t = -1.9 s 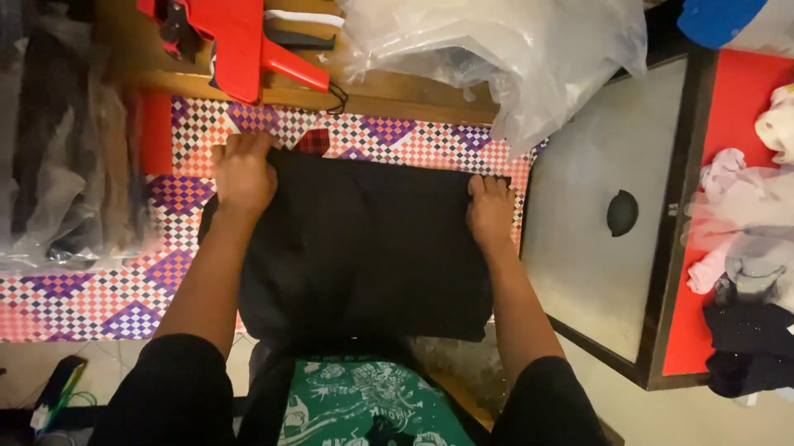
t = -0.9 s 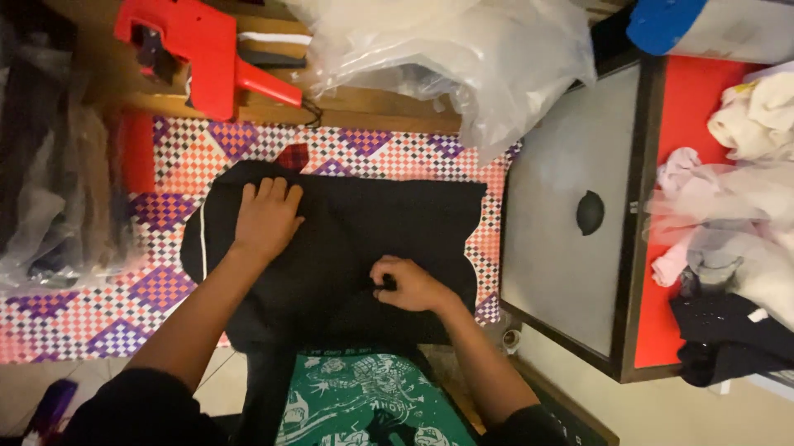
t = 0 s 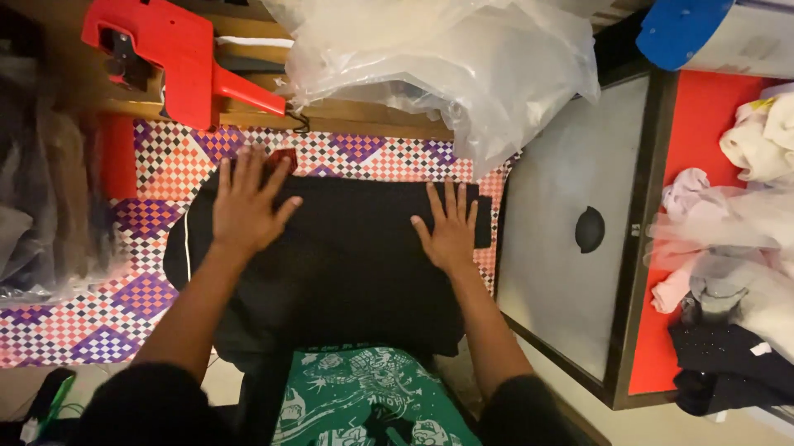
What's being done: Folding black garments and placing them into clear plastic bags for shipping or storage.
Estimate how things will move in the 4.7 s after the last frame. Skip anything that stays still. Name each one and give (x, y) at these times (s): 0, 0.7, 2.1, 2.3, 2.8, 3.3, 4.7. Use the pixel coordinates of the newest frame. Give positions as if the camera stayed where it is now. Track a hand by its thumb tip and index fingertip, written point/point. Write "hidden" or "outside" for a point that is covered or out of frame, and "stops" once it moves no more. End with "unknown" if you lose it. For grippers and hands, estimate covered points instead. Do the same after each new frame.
black jacket with white piping: (335, 263) (337, 256) (339, 251) (336, 247) (338, 256) stops
left hand: (299, 198)/(288, 159) (271, 193)/(265, 171) (241, 156)/(241, 177) (242, 161)/(251, 180) (242, 219)/(243, 236) (224, 184)/(236, 213) (244, 277)/(252, 268)
right hand: (414, 218)/(430, 184) (410, 210)/(434, 171) (461, 188)/(495, 175) (457, 191)/(481, 182) (457, 201)/(462, 201) (458, 223)/(467, 214) (434, 275)/(426, 268)

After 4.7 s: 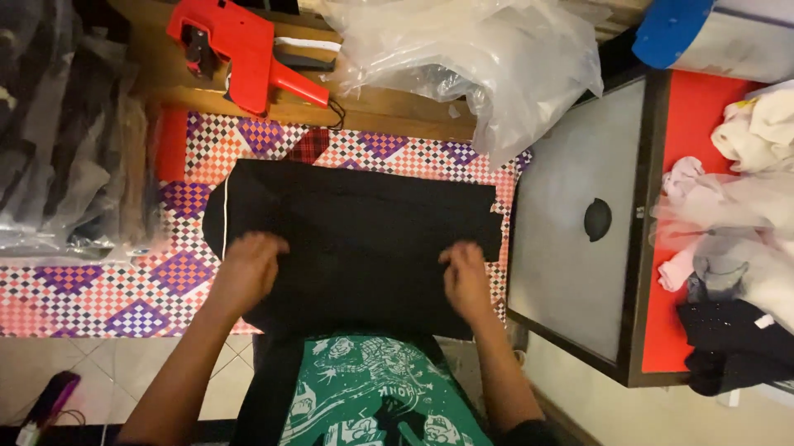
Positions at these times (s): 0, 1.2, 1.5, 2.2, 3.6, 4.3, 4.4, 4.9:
black jacket with white piping: (360, 248) (354, 231) (355, 229) (352, 227) (358, 229) (349, 227) stops
left hand: (277, 259)/(285, 251) (290, 229)/(281, 236) (293, 226)/(278, 238) (285, 216)/(278, 241) (368, 244)/(369, 209) (415, 257)/(414, 220) (418, 250)/(411, 220) (414, 250)/(413, 221)
right hand: (451, 270)/(443, 262) (455, 248)/(473, 235) (386, 270)/(399, 282) (397, 213)/(419, 195) (413, 243)/(436, 211) (447, 238)/(477, 230) (453, 238)/(478, 227) (441, 228)/(460, 226)

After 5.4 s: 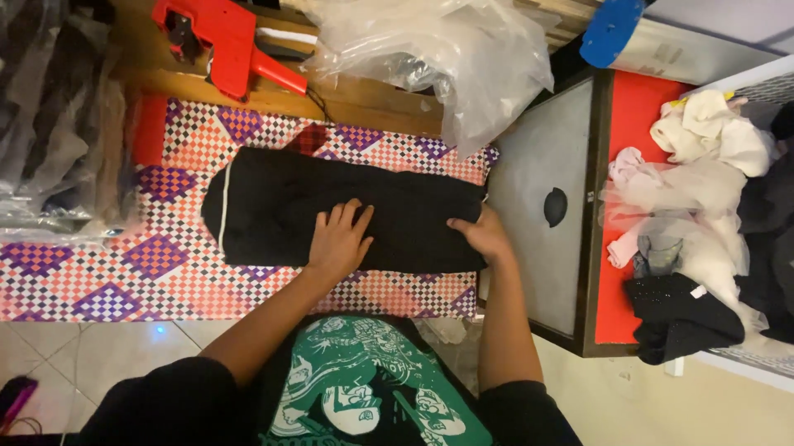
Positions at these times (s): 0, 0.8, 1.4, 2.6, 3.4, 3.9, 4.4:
black jacket with white piping: (347, 213) (311, 206) (306, 210) (301, 215) (352, 232) (347, 233) (345, 243)
left hand: (368, 238)/(370, 208) (313, 204)/(304, 186) (294, 200)/(285, 193) (266, 180)/(265, 191) (307, 221)/(293, 206) (293, 219)/(289, 227) (297, 226)/(298, 194)
right hand: (445, 222)/(457, 205) (348, 210)/(378, 188) (332, 214)/(331, 172) (331, 227)/(341, 205) (409, 230)/(421, 224) (400, 215)/(402, 222) (386, 211)/(399, 198)

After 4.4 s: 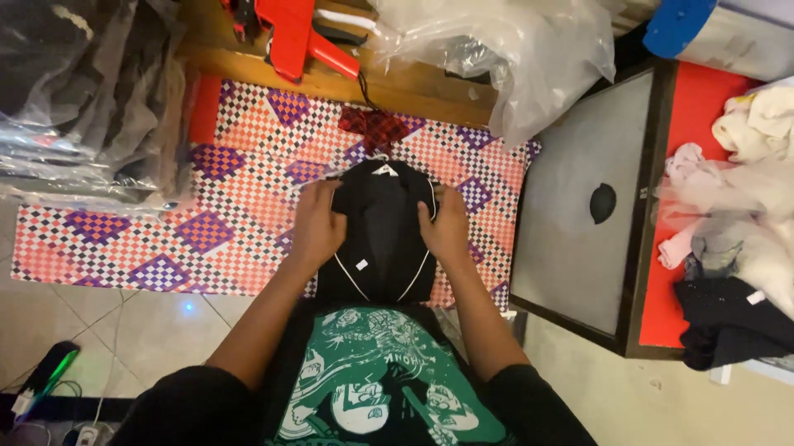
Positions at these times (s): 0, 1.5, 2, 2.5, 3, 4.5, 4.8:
red plaid tie: (373, 126) (377, 225) (382, 215) (378, 219) (376, 231) (376, 220) (376, 219)
left hand: (336, 213)/(339, 182) (361, 242)/(367, 276) (379, 270)/(372, 215) (369, 283)/(362, 292) (367, 258)/(359, 233) (361, 270)/(368, 265) (368, 269)/(370, 261)
right hand: (421, 202)/(435, 190) (401, 248)/(392, 246) (386, 250)/(388, 223) (400, 233)/(392, 235) (381, 258)/(386, 242) (378, 262)/(381, 250) (391, 267)/(388, 252)

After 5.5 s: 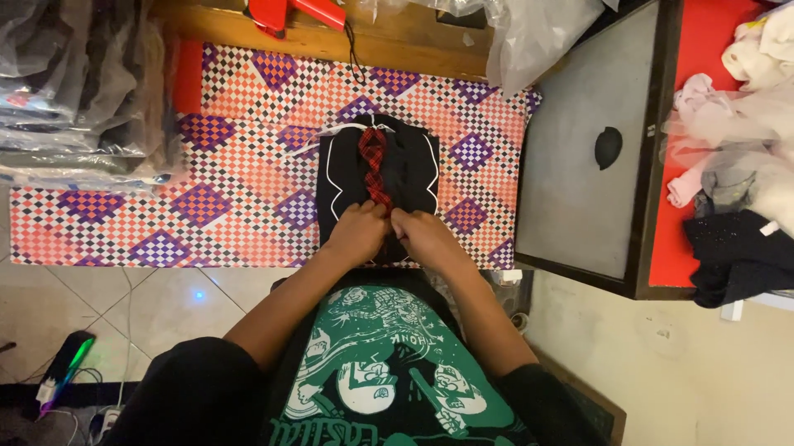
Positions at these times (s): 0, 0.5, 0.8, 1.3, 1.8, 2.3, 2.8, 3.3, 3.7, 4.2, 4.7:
left hand: (382, 231)/(382, 230) (388, 242)/(384, 238) (386, 245)/(385, 244) (383, 240)/(382, 227) (381, 251)/(384, 242) (384, 257)/(379, 258) (371, 213)/(368, 181) (376, 212)/(374, 181) (344, 162)/(335, 156) (463, 76)/(482, 34) outside
right hand: (405, 243)/(403, 237) (403, 243)/(403, 233) (401, 239)/(400, 226) (375, 172)/(374, 159) (385, 181)/(383, 176) (401, 240)/(393, 232) (402, 203)/(412, 179) (384, 205)/(397, 176) (429, 169)/(445, 161) (504, 49)/(501, 34) outside

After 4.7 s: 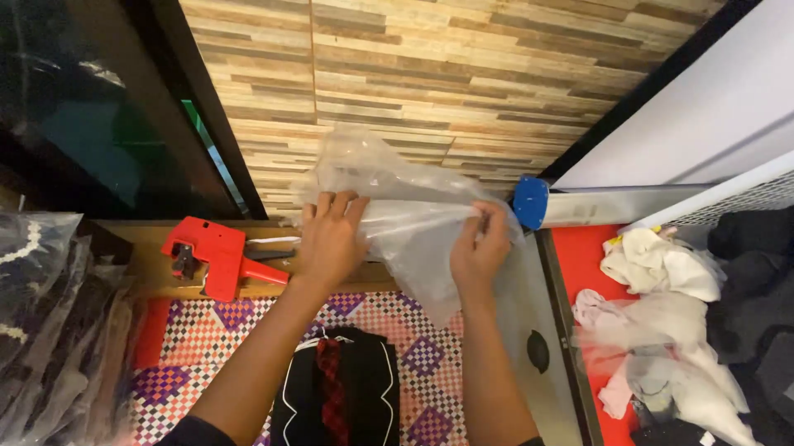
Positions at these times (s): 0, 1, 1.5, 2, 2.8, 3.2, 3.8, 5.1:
black jacket with white piping: (337, 394) (337, 394) (337, 394) (337, 394) (337, 394) (343, 407) (376, 419) (393, 437)
red plaid tie: (331, 390) (331, 390) (331, 390) (331, 390) (331, 390) (331, 390) (331, 390) (430, 427)
clear plastic bag: (428, 248) (427, 302) (389, 386) (350, 394) (331, 420) (294, 412) (307, 384) (262, 400)
left hand: (363, 245)/(366, 201) (357, 253)/(349, 238) (325, 342)/(323, 338) outside outside/(367, 444) outside/(310, 424) outside/(330, 407) outside/(407, 421)
right hand: (477, 217)/(475, 207) (458, 376)/(461, 333) outside/(419, 439) outside/(400, 443) outside/(371, 437) (396, 387)/(393, 354) (405, 380)/(433, 369) (401, 429)/(432, 429)

